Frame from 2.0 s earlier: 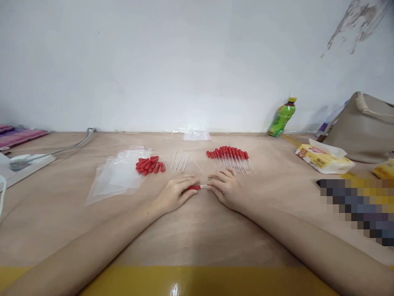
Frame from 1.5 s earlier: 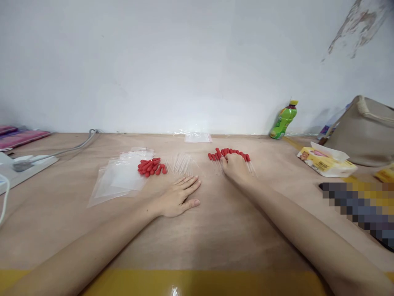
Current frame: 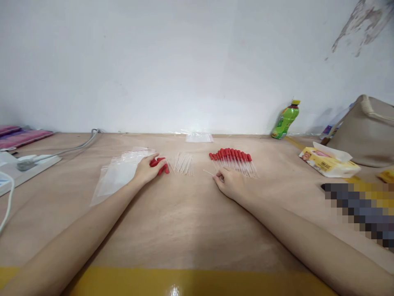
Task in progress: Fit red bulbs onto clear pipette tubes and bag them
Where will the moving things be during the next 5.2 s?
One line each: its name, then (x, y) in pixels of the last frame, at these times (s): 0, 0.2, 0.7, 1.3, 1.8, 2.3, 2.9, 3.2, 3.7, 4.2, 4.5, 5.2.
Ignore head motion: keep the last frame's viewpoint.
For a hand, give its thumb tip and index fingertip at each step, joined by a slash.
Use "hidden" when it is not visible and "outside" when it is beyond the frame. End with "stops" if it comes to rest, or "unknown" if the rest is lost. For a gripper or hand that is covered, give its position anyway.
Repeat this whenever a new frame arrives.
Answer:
pile of red bulbs: (158, 166) (166, 166) (175, 164) stops
pile of clear pipette tubes: (183, 164) (185, 163) (198, 161) stops
red rubber bulb: hidden hidden hidden (187, 161) (193, 178) (193, 176) (195, 184) (195, 181) (195, 185) (195, 184) (205, 178) hidden
clear pipette tube: (212, 173) (211, 173) (213, 173) (216, 173) (209, 178) (208, 179) (210, 183) (209, 181) (210, 184) (210, 184) (217, 178) hidden
left hand: (164, 160)/(160, 155) (172, 162)/(172, 158) (181, 158)/(177, 152) (192, 164)/(191, 163) (197, 181)/(193, 181) (198, 181)/(198, 176) (200, 187)/(201, 185) (199, 184)/(201, 179) (201, 188)/(202, 186) (201, 187)/(203, 185) (200, 185)/(202, 173) (199, 185)/(200, 185)
right hand: (216, 175)/(218, 179) (217, 176)/(218, 179) (220, 176)/(220, 178) (222, 174)/(222, 176) (217, 179)/(211, 175) (213, 184)/(207, 181) (219, 182)/(209, 182) (214, 181)/(211, 182) (213, 183)/(211, 187) (211, 184)/(210, 188) (219, 177)/(221, 183) (217, 158)/(221, 161)

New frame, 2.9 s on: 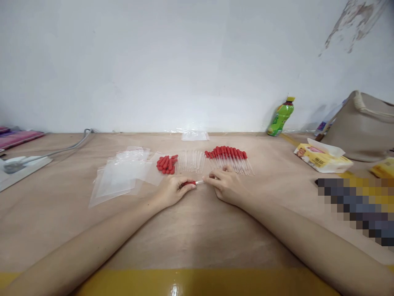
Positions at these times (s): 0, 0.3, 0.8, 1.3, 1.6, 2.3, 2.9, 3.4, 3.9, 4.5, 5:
red rubber bulb: (190, 183) (190, 180) (190, 184) (191, 183) (200, 176) hidden hidden hidden hidden hidden hidden
clear pipette tube: (205, 182) (205, 179) (205, 183) (206, 183) (213, 176) hidden hidden hidden hidden hidden hidden
left hand: (195, 186)/(197, 184) (194, 183)/(196, 178) (196, 187)/(197, 185) (196, 186)/(199, 184) (195, 184)/(197, 172) (194, 184)/(195, 184) (194, 184)/(195, 184) (194, 185)/(195, 184) (172, 162)/(168, 163) (166, 161)/(164, 158) (162, 154)/(159, 150)
right hand: (214, 181)/(204, 181) (210, 179)/(207, 180) (208, 182)/(206, 185) (206, 183)/(206, 186) (215, 175)/(216, 181) (213, 157)/(217, 160) unknown

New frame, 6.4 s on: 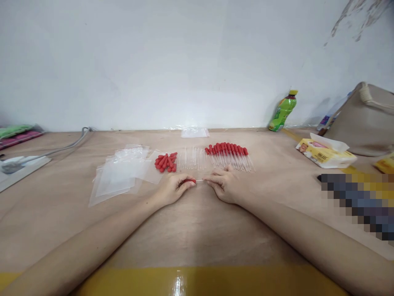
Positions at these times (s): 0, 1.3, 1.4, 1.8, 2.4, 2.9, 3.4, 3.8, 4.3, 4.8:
red rubber bulb: (191, 181) (191, 177) (202, 161) (220, 141) hidden hidden hidden hidden hidden hidden
clear pipette tube: (204, 180) (206, 179) (214, 166) (226, 150) hidden hidden hidden hidden hidden hidden
red rubber bulb: hidden hidden hidden hidden hidden hidden (164, 154) (189, 172) (188, 175) (188, 180)
clear pipette tube: hidden hidden hidden hidden hidden hidden (209, 163) (206, 172) (201, 177) (202, 181)
left hand: (194, 183)/(195, 183) (193, 181)/(193, 171) (192, 180)/(192, 168) (193, 180)/(193, 177) (188, 174)/(189, 172) (170, 160)/(163, 159) (164, 157)/(166, 151) (190, 175)/(193, 174) (191, 177)/(193, 176) (192, 182)/(194, 182)
right hand: (210, 181)/(202, 180) (208, 178)/(208, 182) (217, 166)/(215, 169) (226, 148)/(226, 152) (209, 154)/(213, 159) (206, 160)/(206, 160) (214, 167)/(212, 168) (212, 178)/(208, 176) (207, 182)/(205, 183) (209, 183)/(205, 186)

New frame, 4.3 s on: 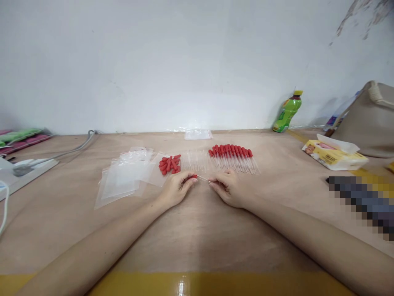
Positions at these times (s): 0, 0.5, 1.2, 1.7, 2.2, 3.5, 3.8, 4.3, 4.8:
red rubber bulb: (192, 177) (193, 183) (194, 183) (194, 185) (193, 182) hidden hidden hidden hidden
left hand: (195, 179)/(197, 178) (197, 184)/(199, 185) (199, 186)/(200, 182) (200, 188)/(201, 185) (198, 186)/(199, 180) (197, 184)/(198, 181) (197, 184)/(198, 182) (197, 182)/(198, 180) (173, 162)/(170, 158)
right hand: (212, 184)/(210, 185) (213, 185)/(210, 188) (217, 182)/(215, 183) (211, 184)/(214, 190) (209, 185)/(212, 192) (222, 158)/(225, 162) (217, 155)/(223, 160) (209, 160)/(212, 160) (209, 160)/(210, 160)

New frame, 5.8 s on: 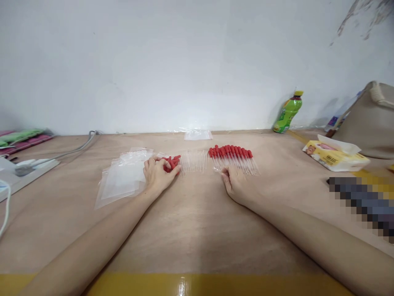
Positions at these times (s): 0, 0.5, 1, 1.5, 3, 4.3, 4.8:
red rubber bulb: (168, 169) (191, 178) (194, 179) (195, 180) (194, 185) hidden hidden
clear pipette tube: (220, 171) (219, 172) (212, 178) (209, 182) (208, 185) hidden hidden
left hand: (180, 167)/(169, 169) (189, 181)/(187, 180) (197, 180)/(198, 179) (197, 182)/(199, 182) (199, 189)/(201, 185) (194, 183)/(197, 182) (195, 183)/(197, 183)
right hand: (224, 174)/(223, 175) (223, 175)/(218, 172) (217, 180)/(214, 180) (214, 184)/(209, 185) (209, 185)/(209, 189) (221, 156)/(221, 162) (212, 158)/(214, 161)

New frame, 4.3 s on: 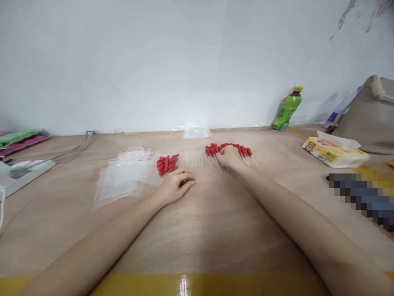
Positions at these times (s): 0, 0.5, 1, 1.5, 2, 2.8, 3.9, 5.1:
red rubber bulb: hidden hidden hidden hidden (167, 160) (191, 175) (193, 182) (193, 182)
clear pipette tube: hidden hidden hidden (213, 167) (214, 169) (208, 175) (208, 181) (208, 183)
left hand: (193, 182)/(196, 181) (194, 182)/(196, 182) (193, 182)/(196, 183) (173, 161)/(170, 160) (172, 159)/(172, 159) (195, 177)/(196, 176) (198, 185)/(198, 182) (197, 185)/(199, 177)
right hand: (220, 155)/(220, 160) (211, 156)/(213, 159) (204, 157)/(206, 156) (216, 168)/(214, 168) (220, 174)/(213, 170) (216, 178)/(213, 178) (212, 182)/(208, 182) (211, 183)/(212, 189)

